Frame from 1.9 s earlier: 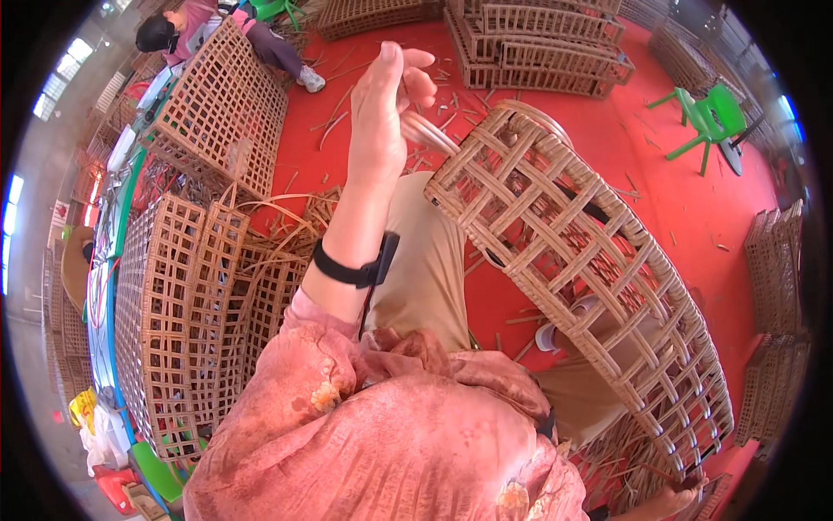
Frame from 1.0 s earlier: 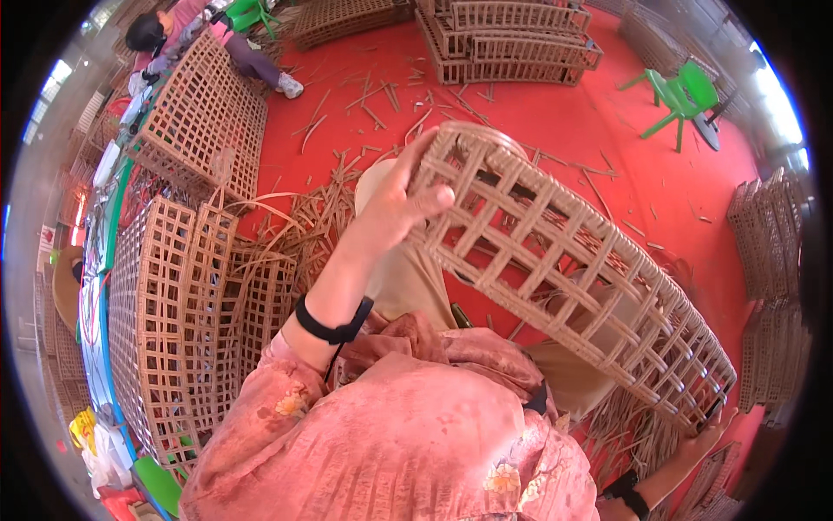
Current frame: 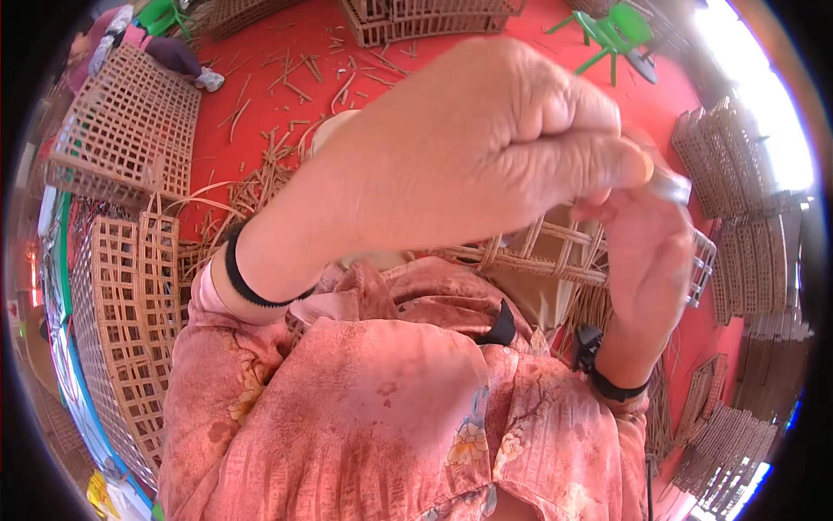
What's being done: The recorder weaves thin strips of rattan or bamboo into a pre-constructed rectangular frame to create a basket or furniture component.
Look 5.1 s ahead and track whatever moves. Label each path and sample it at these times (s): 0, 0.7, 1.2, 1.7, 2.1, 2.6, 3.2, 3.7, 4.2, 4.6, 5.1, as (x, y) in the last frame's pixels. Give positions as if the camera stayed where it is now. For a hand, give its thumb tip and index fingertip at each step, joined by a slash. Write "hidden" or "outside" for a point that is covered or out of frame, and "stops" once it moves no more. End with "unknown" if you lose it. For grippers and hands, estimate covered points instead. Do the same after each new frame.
rectangular woven rattan basket: (553, 247) (553, 247) (553, 247) (553, 247) (553, 247) (473, 163) (472, 162) (468, 163) (475, 153) (473, 152) (480, 158)
long flat rattan strip: (666, 186) (378, 117) (345, 194) (295, 172) (402, 147) (395, 143) (424, 124) (413, 106) (427, 131) (416, 119) (440, 134)
left hand: (619, 154)/(598, 173) (194, 123)/(210, 133) (200, 165)/(213, 169) (241, 158)/(252, 131) (364, 157)/(363, 146) (369, 164)/(356, 165) (403, 131)/(393, 137) (395, 116)/(385, 122) (400, 126)/(384, 128) (396, 121)/(382, 129) (412, 133)/(397, 141)
right hand: (698, 212)/(637, 161) (730, 216)/(722, 193) (600, 168)/(579, 168) (382, 199)/(364, 177) (468, 169)/(467, 133) (485, 173)/(483, 135) (478, 165)/(475, 124) (471, 160)/(474, 118) (471, 156)/(466, 107) (461, 156)/(456, 105) (465, 159)/(466, 112)

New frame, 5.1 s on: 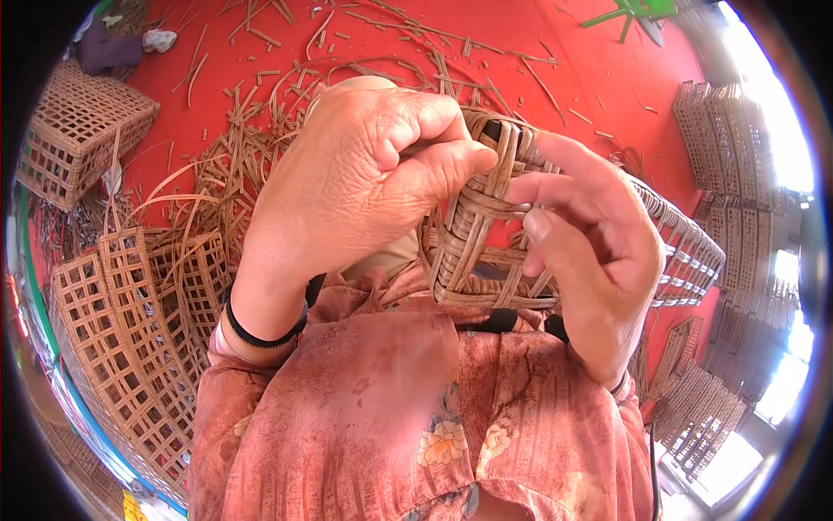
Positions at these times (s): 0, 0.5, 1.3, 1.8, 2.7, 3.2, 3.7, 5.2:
rectangular woven rattan basket: (560, 221) (576, 226) (588, 248) (590, 234) (584, 238) (604, 254) (617, 263) (671, 298)
long flat rattan strip: (501, 164) (501, 163) (628, 203) (552, 208) (591, 199) (599, 215) (603, 230) (691, 283)
left hand: (460, 157)/(436, 165) (466, 165)/(431, 165) (585, 171)/(586, 148) (534, 179)/(554, 169) (571, 172)/(575, 148) (583, 207)/(592, 184) (586, 227)/(587, 215) (681, 283)/(682, 260)
right hand: (541, 220)/(544, 141) (533, 193)/(542, 127) (663, 205)/(697, 151) (584, 208)/(587, 154) (611, 202)/(631, 172) (645, 233)/(653, 200) (624, 230)/(644, 200) (704, 286)/(720, 273)

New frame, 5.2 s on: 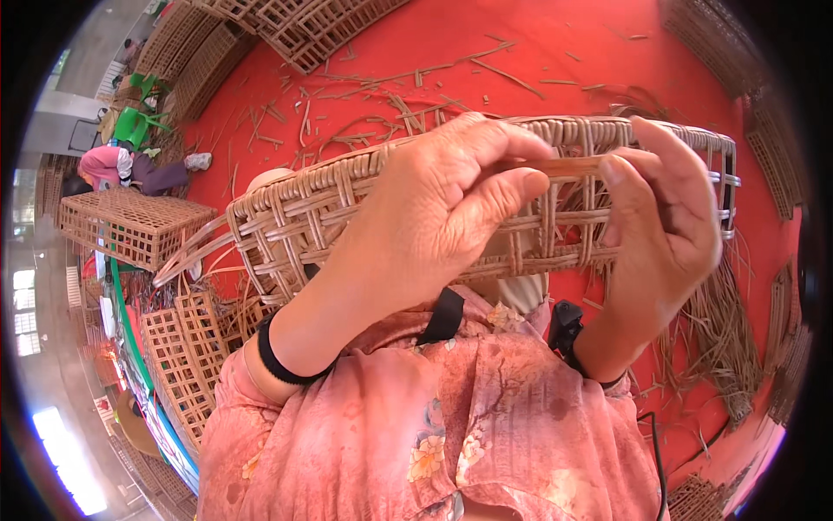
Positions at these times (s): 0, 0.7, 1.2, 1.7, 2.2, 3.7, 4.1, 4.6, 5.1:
rectangular woven rattan basket: (501, 208) (507, 204) (549, 198) (551, 208) (545, 203) (566, 204) (559, 202) (571, 201) (583, 198)
long flat rattan strip: (570, 167) (525, 174) (627, 164) (605, 158) (607, 149) (657, 158) (663, 150) (743, 159) (695, 158)
left hand: (527, 178)/(528, 147) (494, 169)/(492, 163) (557, 175)/(569, 150) (584, 146)/(562, 152) (588, 140)/(566, 146) (634, 136)/(630, 131) (637, 139)/(636, 136) (720, 154)/(709, 151) (682, 149)/(674, 142)
right hand: (615, 159)/(638, 117) (560, 166)/(552, 128) (685, 164)/(706, 137) (640, 165)/(640, 132) (629, 155)/(630, 126) (678, 159)/(675, 137) (674, 162)/(673, 136) (766, 164)/(777, 141) (712, 160)/(710, 142)

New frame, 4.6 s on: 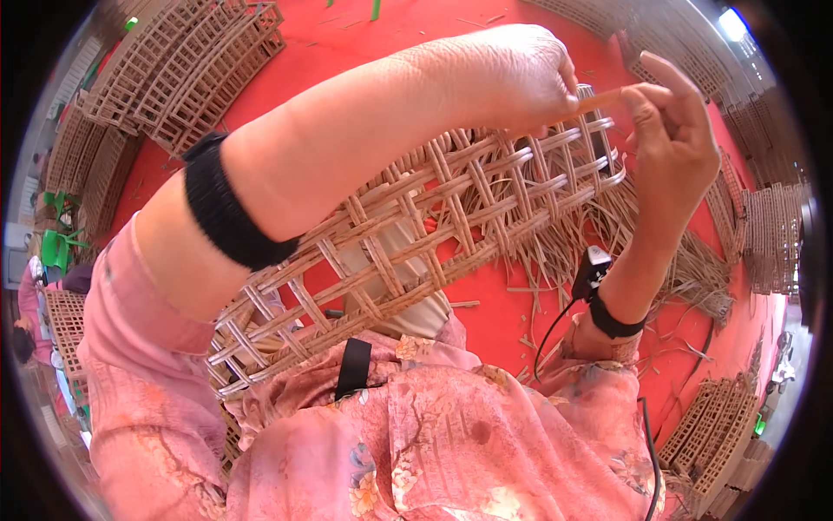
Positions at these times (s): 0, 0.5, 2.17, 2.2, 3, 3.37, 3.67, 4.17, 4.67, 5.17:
rectangular woven rattan basket: (416, 228) (428, 220) (460, 205) (462, 204) (462, 208) (463, 211) (451, 214) (391, 233) (359, 244) (327, 255)
long flat rattan strip: (599, 100) (548, 124) (589, 83) (590, 88) (586, 120) (592, 124) (595, 118) hidden hidden hidden
left hand: (566, 109)/(556, 111) (526, 122)/(518, 118) (597, 92)/(577, 103) (593, 93)/(574, 105) (564, 119)/(550, 120) (583, 120)/(561, 126) (586, 114)/(561, 117) (233, 107)/(256, 80) (137, 365)/(141, 356) (181, 339)/(162, 311)
right hand: (630, 92)/(637, 61) (568, 117)/(563, 98) (589, 112)/(608, 82) (590, 114)/(607, 83) (602, 129)/(613, 94) (604, 126)/(618, 101) (588, 104)/(579, 118) (607, 88)/(599, 81) unknown

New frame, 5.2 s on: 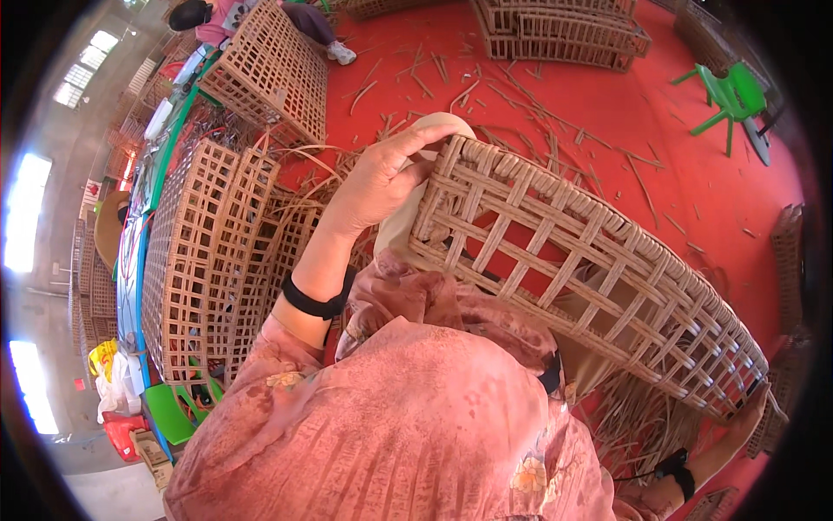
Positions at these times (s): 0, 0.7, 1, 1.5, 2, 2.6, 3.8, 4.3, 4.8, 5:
rectangular woven rattan basket: (592, 267) (561, 242) (526, 213) (540, 211) (581, 234) (608, 257) (643, 277) (650, 284) (661, 291) (660, 291)
left hand: (430, 163)/(453, 129) (475, 170)/(497, 134) (476, 165)/(502, 138) (466, 150)/(512, 128) (522, 162)/(559, 140) (526, 150)/(571, 148) (671, 235)/(690, 219) (684, 246)/(694, 221) (713, 287)/(714, 258) (718, 277)/(720, 254)

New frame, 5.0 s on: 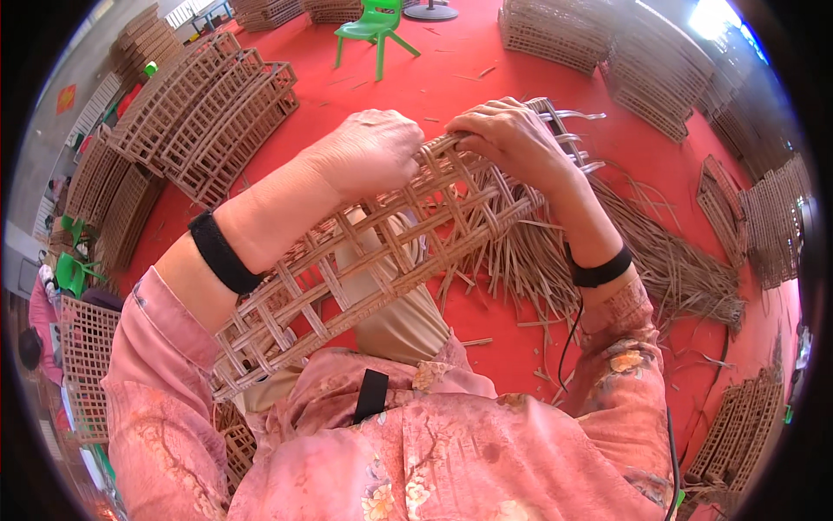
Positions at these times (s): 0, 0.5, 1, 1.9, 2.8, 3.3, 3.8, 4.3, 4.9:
rectangular woven rattan basket: (391, 241) (418, 229) (432, 221) (448, 231) (268, 265) (254, 267) (241, 270) (229, 280) (240, 230)
left hand: (410, 170)/(398, 154) (475, 147)/(461, 129) (485, 146)/(479, 128) (509, 143)/(494, 130) (193, 326)/(210, 300) (179, 290)/(187, 273) (184, 294)/(177, 269) (187, 286)/(177, 268) (202, 315)/(215, 303)
right hand: (464, 145)/(456, 126) (523, 128)/(513, 103) (528, 128)/(512, 105) (547, 120)/(533, 101) (253, 350)/(219, 335) (250, 330)/(211, 318) (243, 331)/(216, 320) (238, 327)/(214, 318) (203, 202)/(178, 196)

